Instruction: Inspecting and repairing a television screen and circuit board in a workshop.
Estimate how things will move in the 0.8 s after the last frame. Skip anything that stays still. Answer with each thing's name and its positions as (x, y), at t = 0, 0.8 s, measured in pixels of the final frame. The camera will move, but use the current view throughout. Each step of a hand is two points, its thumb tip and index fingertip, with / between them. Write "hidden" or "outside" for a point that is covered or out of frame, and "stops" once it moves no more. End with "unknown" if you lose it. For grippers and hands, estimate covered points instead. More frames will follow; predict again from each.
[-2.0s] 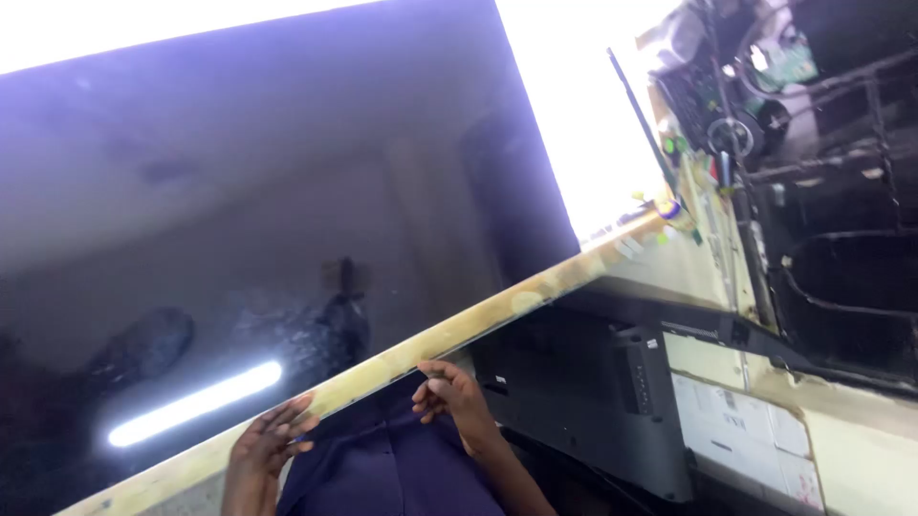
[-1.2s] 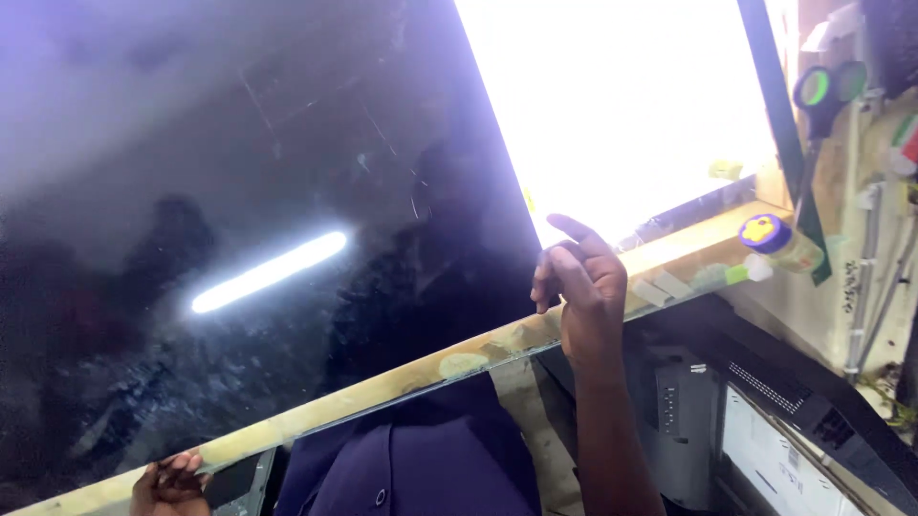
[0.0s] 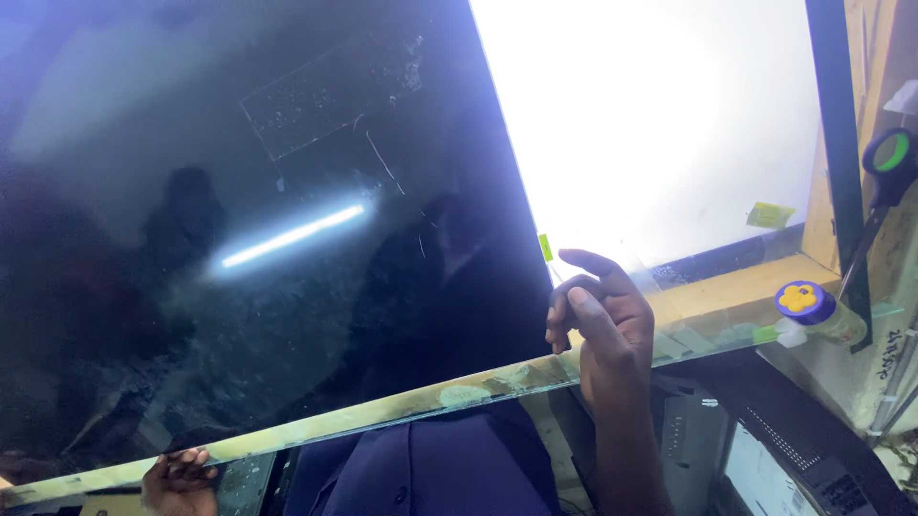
large black TV screen panel: (201, 179) (216, 192)
right hand: (573, 294)/(560, 258) (556, 273)/(547, 244)

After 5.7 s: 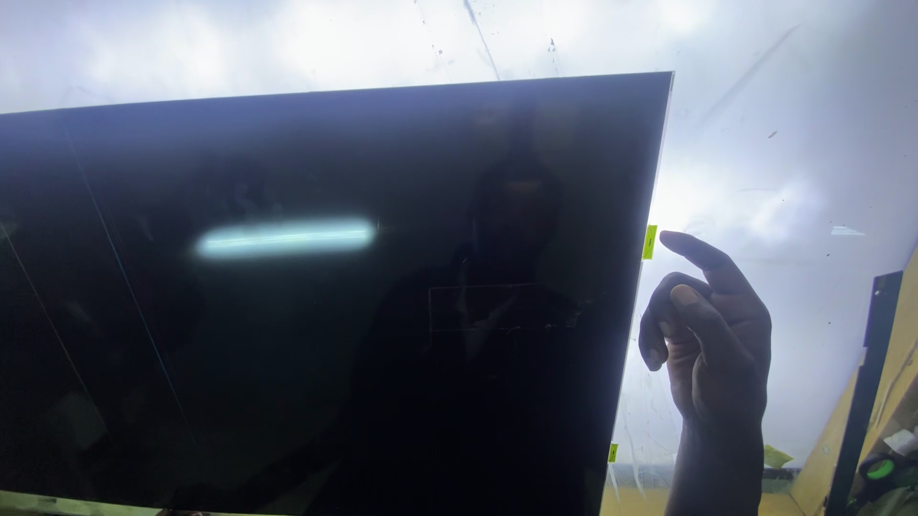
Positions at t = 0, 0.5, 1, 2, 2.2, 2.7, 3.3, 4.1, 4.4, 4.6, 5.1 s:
large black TV screen panel: (294, 294) (298, 277) (300, 269) (271, 325) (243, 350) (198, 364) (231, 349) (246, 376) (244, 376) (237, 373) (241, 352)
right hand: (674, 293)/(662, 241) (585, 363)/(580, 317) (544, 419)/(536, 378) outside/(383, 510) outside/(345, 515) outside outside outside outside outside outside

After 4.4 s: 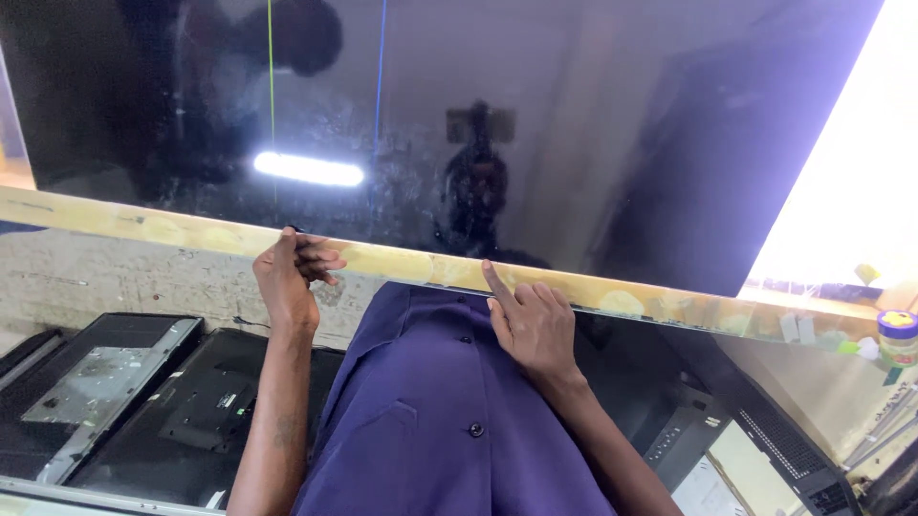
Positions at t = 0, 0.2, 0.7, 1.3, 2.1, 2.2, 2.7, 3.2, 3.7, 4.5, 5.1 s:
large black TV screen panel: (438, 79) (432, 68) (441, 55) (481, 42) (497, 32) (497, 33) (463, 63) (440, 85) (398, 68) (364, 55) (352, 53)
left hand: (289, 232)/(320, 241) (291, 232)/(321, 241) (292, 231)/(320, 240) (294, 229)/(319, 242) (290, 230)/(315, 242) (288, 231)/(313, 242) (286, 235)/(312, 244) (290, 237)/(317, 244) (281, 238)/(315, 245) (298, 266)/(313, 241) (307, 276)/(318, 240)
right hand: (492, 298)/(481, 266) (492, 300)/(482, 266) (488, 299)/(476, 268) (579, 306)/(583, 274) (661, 317)/(672, 287) (664, 318)/(673, 289) (617, 313)/(616, 289) (536, 310)/(525, 284) (521, 302)/(498, 275) (500, 310)/(489, 278) (498, 310)/(484, 278)

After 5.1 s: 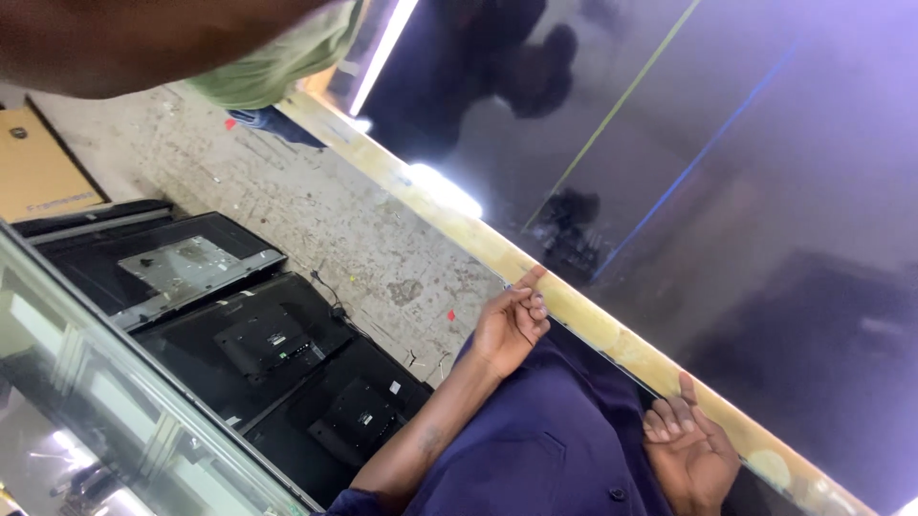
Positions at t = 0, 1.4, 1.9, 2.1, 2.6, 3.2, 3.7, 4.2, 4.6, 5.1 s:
large black TV screen panel: (732, 165) (760, 154) (738, 175) stops
left hand: (529, 293)/(543, 269) (533, 290)/(547, 273) (530, 277)/(544, 280) (533, 276)/(543, 285) (538, 278)/(546, 291) (539, 287)/(549, 290) (539, 287)/(548, 290) (546, 293)/(554, 295) stops
right hand: (692, 413)/(681, 376) (652, 379)/(635, 341) (655, 377)/(633, 342) (655, 380)/(633, 344) (658, 379)/(634, 341) (657, 379)/(637, 338) (655, 383)/(635, 343) (656, 396)/(639, 363) (653, 404)/(646, 379) (642, 397)/(633, 376)

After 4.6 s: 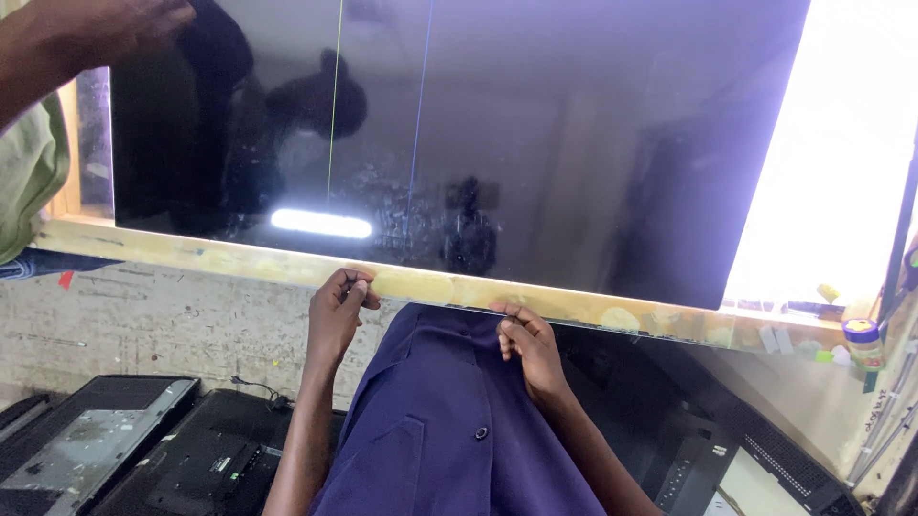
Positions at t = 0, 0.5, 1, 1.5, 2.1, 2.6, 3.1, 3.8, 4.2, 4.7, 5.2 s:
large black TV screen panel: (452, 115) (452, 115) (452, 115) (452, 115) (452, 115) (493, 69) (471, 81) (465, 74) (466, 70) (473, 67) (483, 72)
left hand: (361, 284)/(372, 282) (361, 283)/(372, 283) (361, 284)/(373, 282) (364, 284)/(372, 280) (420, 270)/(424, 288) (482, 252)/(461, 217) (480, 247)/(454, 210) (477, 245)/(452, 209) (476, 245)/(453, 209) (477, 244)/(455, 209) (487, 243)/(461, 208)
right hand: (503, 325)/(493, 307) (494, 324)/(483, 311) (494, 324)/(484, 313) (498, 323)/(488, 312) (614, 299)/(601, 285) (772, 260)/(777, 241) (772, 251)/(772, 236) (770, 249)/(769, 233) (777, 246)/(776, 230) stops

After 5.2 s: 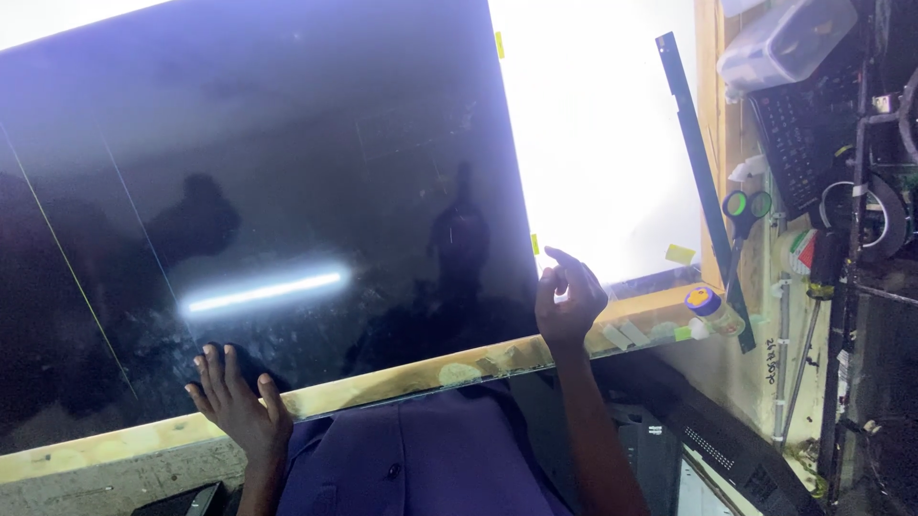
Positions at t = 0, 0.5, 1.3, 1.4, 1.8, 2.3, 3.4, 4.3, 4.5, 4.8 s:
large black TV screen panel: (208, 201) (212, 201) (209, 201) (209, 202) (209, 202) (202, 207) (217, 230) (230, 195) (231, 190) (223, 182)
left hand: (262, 376)/(230, 347) (263, 376)/(229, 348) (264, 375)/(231, 348) (263, 375)/(230, 348) (264, 375)/(231, 348) (263, 375)/(231, 348) (265, 371)/(230, 353) (265, 359)/(230, 338) (269, 359)/(231, 338) (272, 359)/(235, 337)

